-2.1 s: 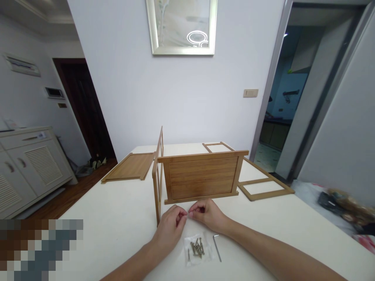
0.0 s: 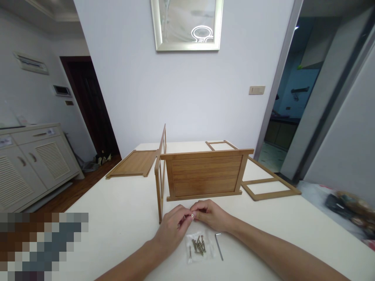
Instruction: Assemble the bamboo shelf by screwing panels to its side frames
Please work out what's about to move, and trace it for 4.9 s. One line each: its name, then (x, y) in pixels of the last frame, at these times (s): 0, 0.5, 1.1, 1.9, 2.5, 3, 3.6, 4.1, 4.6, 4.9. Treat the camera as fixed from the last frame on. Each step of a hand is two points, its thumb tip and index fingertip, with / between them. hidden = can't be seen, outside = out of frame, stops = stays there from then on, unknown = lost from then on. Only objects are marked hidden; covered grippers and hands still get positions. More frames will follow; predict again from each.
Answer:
metal screw: (192, 215) (191, 215) (191, 215) (176, 238) (153, 199) (153, 203) (153, 203) (154, 203) (159, 201) (161, 202)
left hand: (190, 215)/(193, 216) (190, 215)/(193, 216) (188, 218)/(193, 217) (169, 240)/(176, 238) (154, 200)/(155, 199) (155, 203)/(156, 203) (154, 204)/(157, 204) (156, 204)/(158, 203) stops
right hand: (191, 215)/(189, 219) (191, 215)/(189, 218) (192, 213)/(192, 216) (192, 207)/(193, 212) (180, 206)/(178, 208) (183, 202)/(182, 203) (186, 198)/(185, 199) stops

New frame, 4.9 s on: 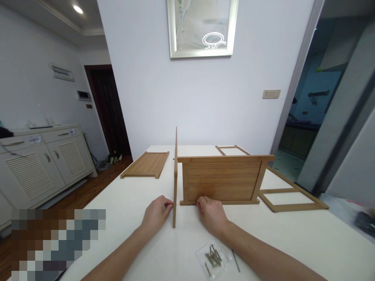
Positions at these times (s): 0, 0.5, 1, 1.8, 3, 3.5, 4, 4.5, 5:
bamboo shelf panel: (222, 180) (221, 180) (220, 180) (220, 180) (219, 180) (219, 179) (220, 178) (218, 177) (215, 176)
right hand: (202, 203)/(200, 206) (200, 203)/(199, 206) (199, 203)/(198, 206) (199, 203)/(198, 206) (199, 203)/(197, 205) (198, 201)/(197, 205) (195, 201)/(195, 205) (192, 202)/(194, 203) (190, 202)/(193, 203)

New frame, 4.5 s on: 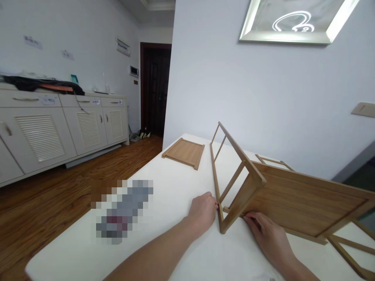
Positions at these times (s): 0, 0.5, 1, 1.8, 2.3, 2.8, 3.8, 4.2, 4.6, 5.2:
bamboo shelf panel: (299, 205) (294, 201) (295, 202) (299, 202) (286, 203) (281, 200) (279, 198) stops
bamboo side frame: (232, 172) (234, 172) (232, 172) (231, 173) (227, 174) (224, 173) (223, 173) stops
right hand: (248, 217)/(246, 217) (246, 216)/(245, 217) (247, 216)/(245, 217) (248, 216)/(245, 218) (253, 217)/(248, 220) stops

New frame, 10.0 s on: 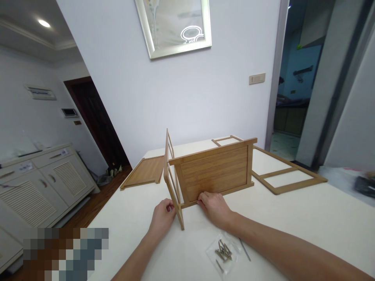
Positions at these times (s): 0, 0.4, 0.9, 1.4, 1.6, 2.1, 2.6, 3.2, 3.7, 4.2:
left hand: (172, 208)/(176, 208) (172, 208)/(177, 208) (173, 208)/(178, 208) (173, 208)/(178, 207) (174, 205)/(178, 206) (173, 207)/(177, 207) (173, 208)/(178, 208) (170, 190)/(172, 193) (165, 154)/(165, 165) (167, 157)/(164, 168)
right hand: (200, 199)/(201, 203) (200, 199)/(202, 203) (201, 199)/(202, 202) (201, 200)/(202, 203) (201, 200)/(202, 203) (201, 200)/(202, 203) (200, 200)/(201, 203) (198, 194)/(199, 197) (185, 149)/(185, 152) (188, 153)/(187, 159)

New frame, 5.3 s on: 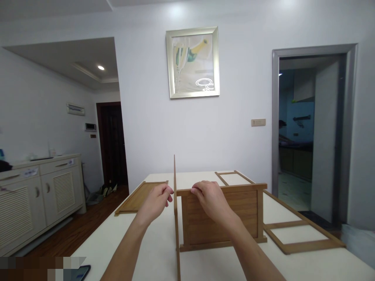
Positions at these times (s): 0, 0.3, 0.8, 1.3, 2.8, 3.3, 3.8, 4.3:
right hand: (194, 186)/(192, 193) (193, 187)/(191, 193) (194, 186)/(192, 193) (193, 187)/(192, 193) (189, 189)/(185, 190) (190, 188)/(186, 193) (189, 188)/(184, 193) (180, 196)/(176, 193)

